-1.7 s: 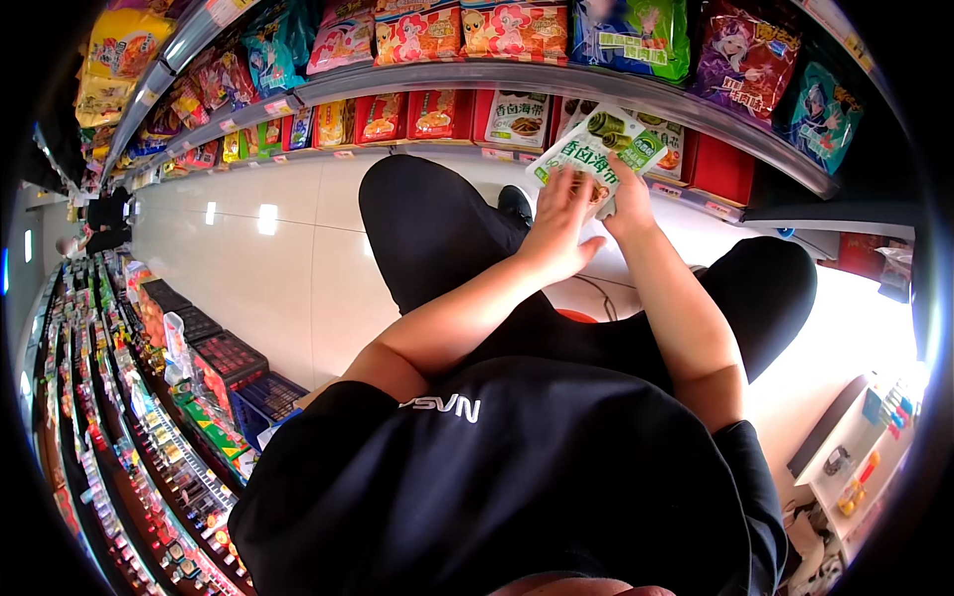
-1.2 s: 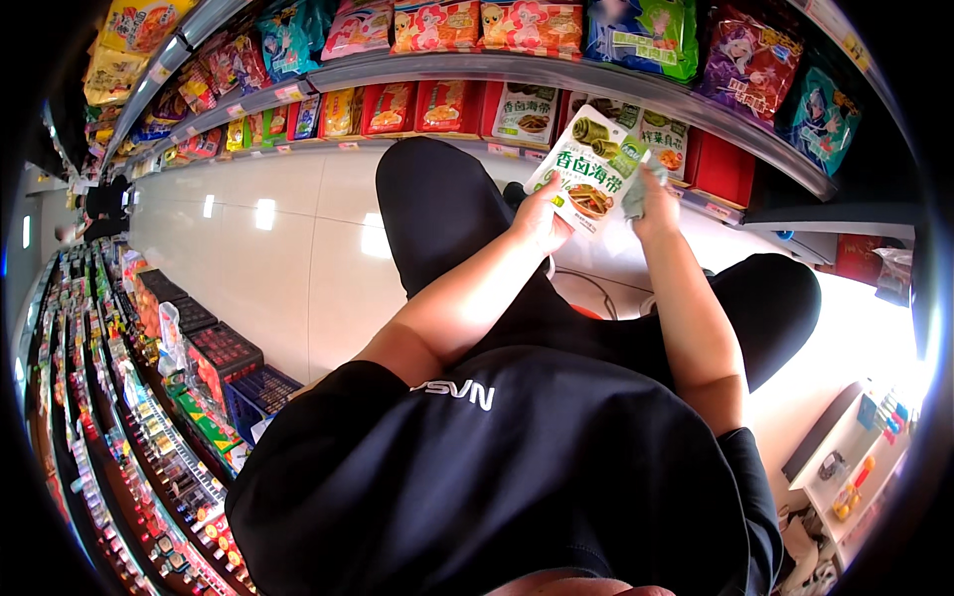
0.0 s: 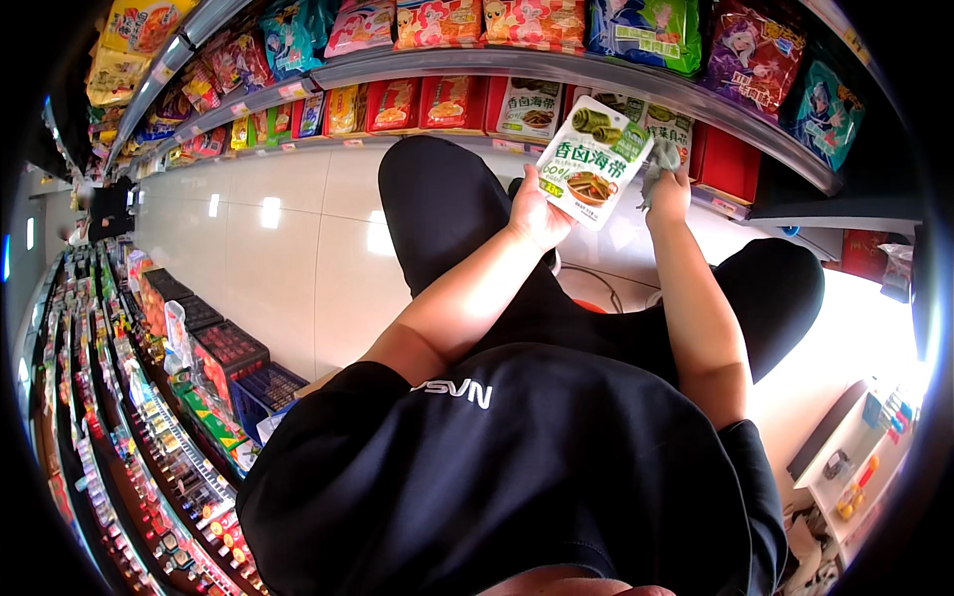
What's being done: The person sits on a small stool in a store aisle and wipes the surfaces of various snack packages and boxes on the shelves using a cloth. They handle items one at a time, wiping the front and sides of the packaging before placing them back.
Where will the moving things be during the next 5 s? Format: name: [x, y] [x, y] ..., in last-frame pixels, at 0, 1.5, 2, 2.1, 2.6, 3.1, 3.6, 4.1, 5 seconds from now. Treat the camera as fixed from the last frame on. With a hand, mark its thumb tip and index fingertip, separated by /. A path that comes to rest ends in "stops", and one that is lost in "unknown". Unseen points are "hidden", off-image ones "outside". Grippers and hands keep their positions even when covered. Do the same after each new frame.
gray-green cleaning cloth: [659, 164] [570, 182] [617, 177] [611, 175] [600, 201] [584, 205] [603, 185] [548, 191] [650, 185]
white and green kelp snack packet: [592, 161] [607, 128] [615, 130] [611, 129] [598, 117] stops
white and green kelp snack packet: [529, 109] [529, 109] [529, 109] [529, 109] [533, 117] [537, 116] [532, 107] [592, 163] [600, 184]
left hand: [527, 163]/[573, 155] [542, 144]/[577, 171] [580, 139]/[560, 132] [554, 131]/[536, 127] [527, 131]/[507, 124] [537, 119]/[498, 107] [515, 99]/[506, 104] [549, 183]/[566, 174] [564, 187]/[577, 179]
right hand: [654, 168]/[650, 153] [564, 205]/[577, 178] [632, 155]/[628, 151] [630, 154]/[626, 152] [609, 190]/[602, 187] [594, 204]/[589, 195] [607, 193]/[607, 170] [572, 205]/[548, 175] [645, 182]/[642, 158]

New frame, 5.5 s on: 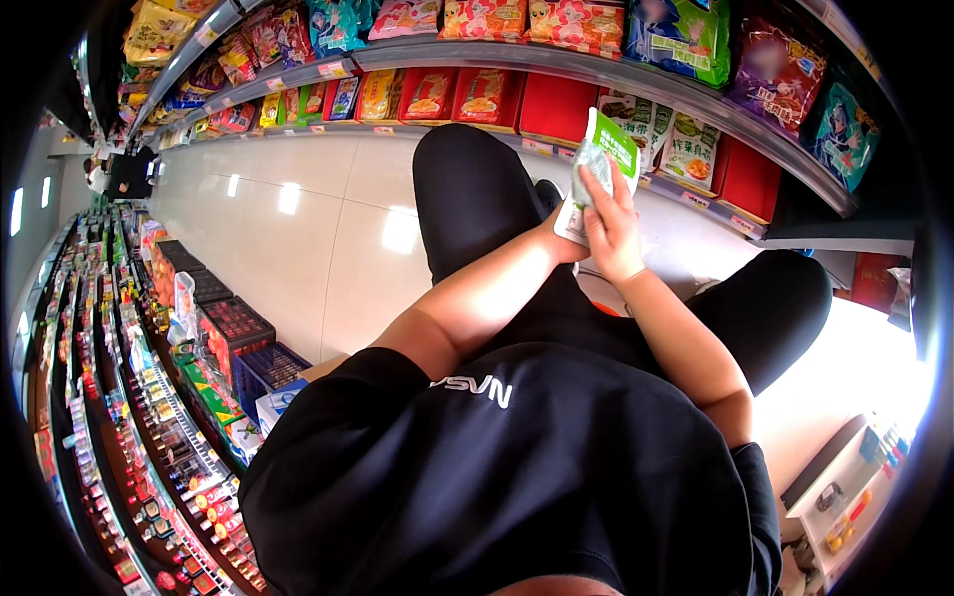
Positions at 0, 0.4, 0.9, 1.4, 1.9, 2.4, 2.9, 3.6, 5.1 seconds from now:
gray-green cleaning cloth: [592, 174] [589, 179] [589, 178] [602, 202] [605, 214] [604, 215] [628, 220] [631, 190] [598, 189]
white and green kelp snack packet: [628, 119] [628, 119] [628, 119] [628, 119] [628, 119] [628, 119] [628, 119] [627, 126] [565, 124]
white and green kelp snack packet: [599, 176] [578, 171] [576, 157] [561, 108] [568, 109] [561, 115] [566, 112] stops
left hand: [589, 172]/[622, 174] [572, 165]/[617, 172] [549, 129]/[582, 144] [557, 102]/[542, 115] [565, 101]/[551, 76] [568, 141]/[558, 122] [566, 141]/[555, 131] [607, 162]/[593, 149] [559, 130]/[559, 135]
right hand: [598, 208]/[589, 169] [599, 214]/[587, 177] [607, 211]/[586, 181] [619, 213]/[602, 187] [621, 229]/[607, 204] [623, 228]/[607, 202] [645, 211]/[633, 206] [636, 159]/[636, 169] [591, 153]/[586, 157]

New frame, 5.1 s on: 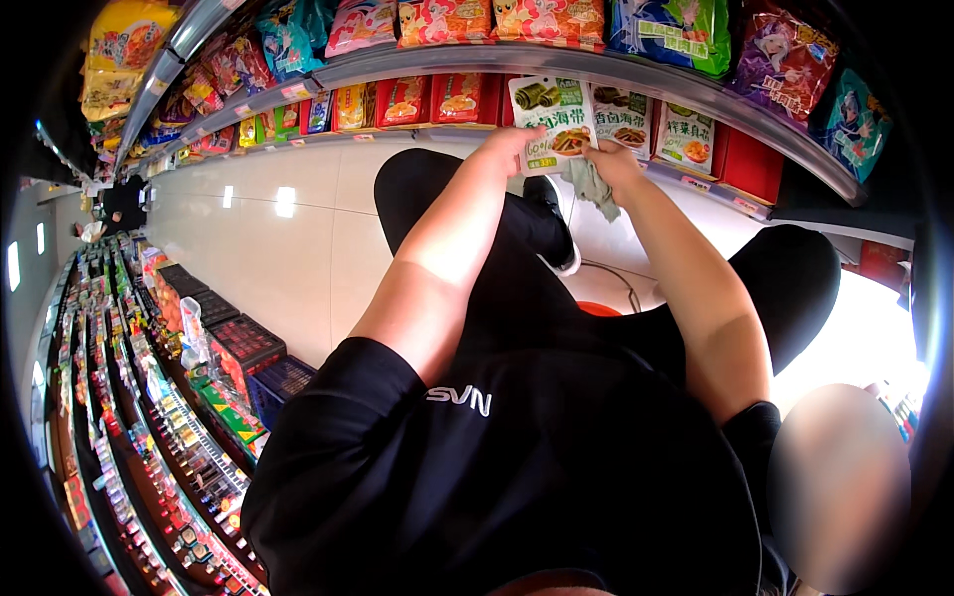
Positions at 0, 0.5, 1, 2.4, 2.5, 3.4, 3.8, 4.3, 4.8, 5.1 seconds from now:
gray-green cleaning cloth: [592, 183] [633, 233] [631, 235] [612, 214] [613, 214] [644, 249] [701, 219] [691, 194] [699, 205] [712, 247]
white and green kelp snack packet: [550, 122] [546, 102] [555, 115] [537, 101] hidden hidden hidden hidden hidden hidden
white and green kelp snack packet: [620, 118] [620, 118] [620, 118] [595, 123] [566, 111] stops
red cardboard display box: [750, 167] [750, 167] [750, 167] [750, 167] [750, 167] [750, 167] [750, 167] [754, 172] [763, 179] [777, 203]
left hand: [546, 123]/[546, 127] [519, 77]/[501, 60] [532, 110]/[522, 90] [573, 132]/[563, 125] [550, 120]/[541, 114] [534, 117]/[525, 105] [629, 157]/[626, 144] [656, 226]/[655, 223] [666, 227]/[666, 223] [703, 216]/[694, 210]
right hand: [582, 146]/[577, 149] [627, 197]/[624, 197] [631, 201]/[629, 199] [617, 172]/[609, 179] [616, 175]/[610, 182] [657, 215]/[650, 225] [718, 199]/[707, 206] [718, 171]/[711, 196] [727, 188]/[719, 201] [742, 227]/[729, 229]

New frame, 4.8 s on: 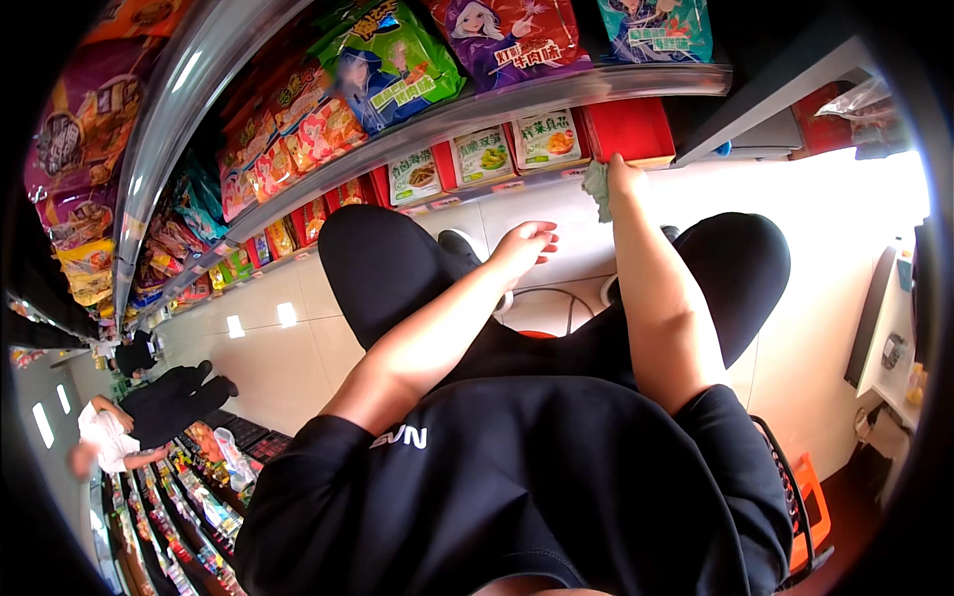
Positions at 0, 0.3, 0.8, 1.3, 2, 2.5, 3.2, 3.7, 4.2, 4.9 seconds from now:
gray-green cleaning cloth: [598, 188] [621, 224] [621, 293] [734, 365] [874, 339] [795, 140] [770, 92] [782, 105] [785, 117] [743, 154]
red cardboard display box: [629, 131] [643, 148] [628, 186] [621, 277] [791, 294] [845, 232] [830, 196] [817, 265] [807, 296] [808, 269]
left hand: [551, 233]/[556, 227] [585, 203]/[582, 199] [627, 191]/[615, 171] [592, 230]/[614, 239] [672, 283]/[687, 177] [679, 268]/[671, 99] [670, 233]/[649, 73] [676, 262]/[653, 101] [669, 265]/[647, 106] [681, 253]/[646, 101]
right hand: [616, 157]/[619, 173] [640, 189]/[633, 196] [642, 254]/[631, 265] [785, 308]/[748, 316] [910, 381]/[908, 317] [804, 135]/[824, 131] [782, 137]/[801, 73] [760, 156]/[773, 92] [768, 168]/[785, 107] [717, 217]/[741, 157]

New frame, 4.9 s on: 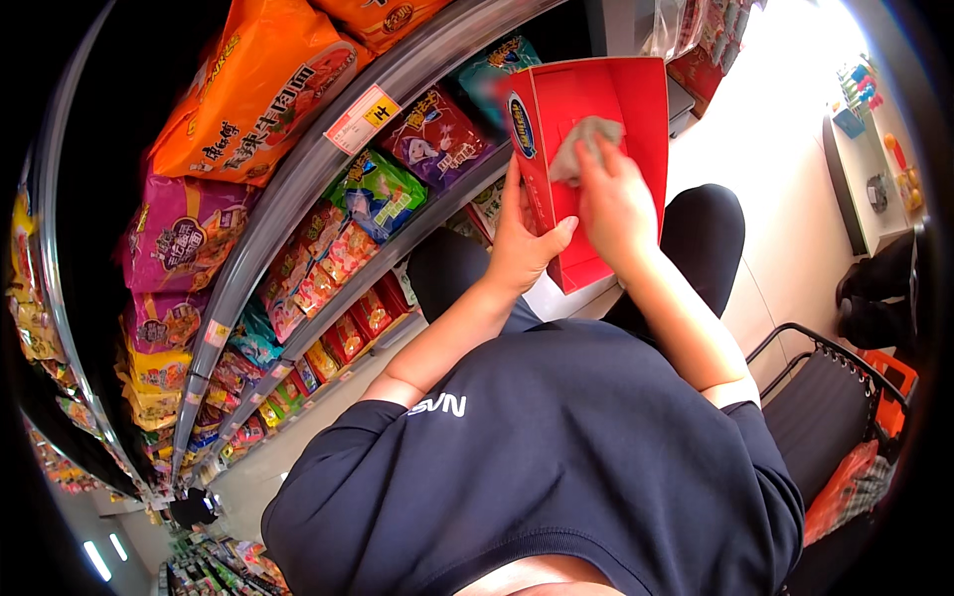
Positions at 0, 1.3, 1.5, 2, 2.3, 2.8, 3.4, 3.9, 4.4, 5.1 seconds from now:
gray-green cleaning cloth: [584, 146] [602, 193] [609, 151] [589, 182] [574, 188] [554, 206] [578, 184] [561, 223] [707, 232] [609, 231]
red cardboard display box: [587, 171] [594, 149] [600, 156] [582, 154] [577, 147] [575, 154] [594, 177] [606, 176] [609, 247] [567, 181]
left hand: [571, 221]/[518, 154] [579, 205]/[520, 132] [585, 212]/[527, 134] [571, 217]/[512, 149] [568, 212]/[504, 153] [562, 211]/[501, 161] [560, 221]/[537, 169] [568, 225]/[547, 170] [586, 248]/[579, 219] [528, 175]/[526, 188]
right hand: [593, 191]/[583, 149] [595, 219]/[589, 195] [626, 176]/[613, 143] [604, 207]/[593, 177] [594, 229]/[578, 201] [582, 245]/[567, 233] [609, 207]/[594, 188] [582, 230]/[560, 208] [719, 234]/[711, 209] [620, 225]/[607, 217]

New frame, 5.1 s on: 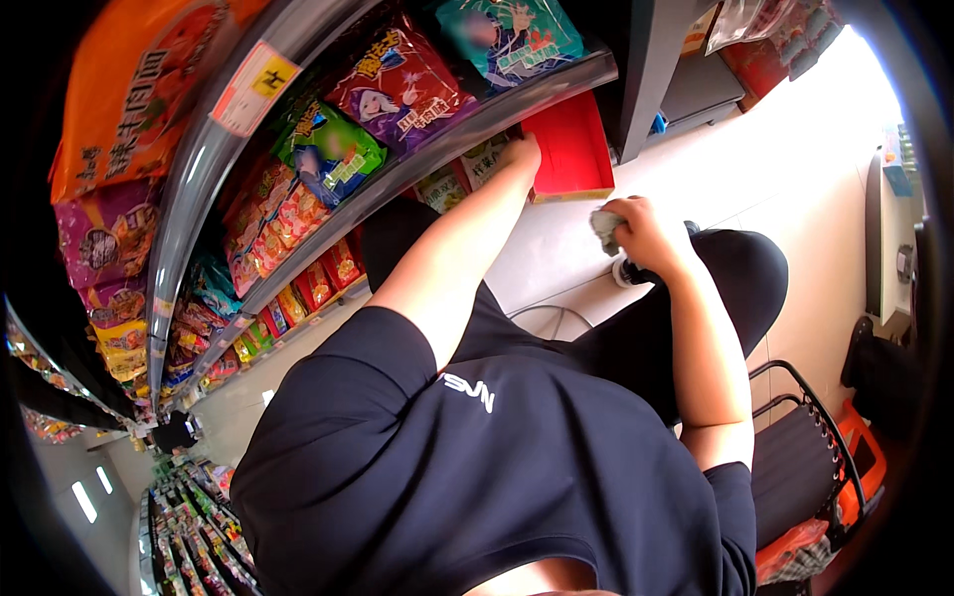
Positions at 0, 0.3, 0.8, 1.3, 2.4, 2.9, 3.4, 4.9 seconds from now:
gray-green cleaning cloth: [607, 228] [577, 241] [565, 237] [569, 242] [560, 162] [558, 223] [600, 214] [722, 259]
red cardboard display box: [568, 149] [565, 143] [562, 137] [555, 131] [553, 139] stops
left hand: [524, 132]/[521, 146] [522, 130]/[513, 129] [556, 156]/[552, 141] [550, 154]/[550, 156] [549, 208]/[588, 215] [513, 199]/[547, 196] [524, 194]/[545, 193] [585, 294]/[587, 288]
right hand: [623, 224]/[608, 209] [596, 237]/[575, 223] [590, 233]/[568, 218] [596, 238]/[571, 223] [587, 190]/[561, 165] [575, 234]/[567, 220] [618, 225]/[616, 220] [721, 293]/[737, 264]

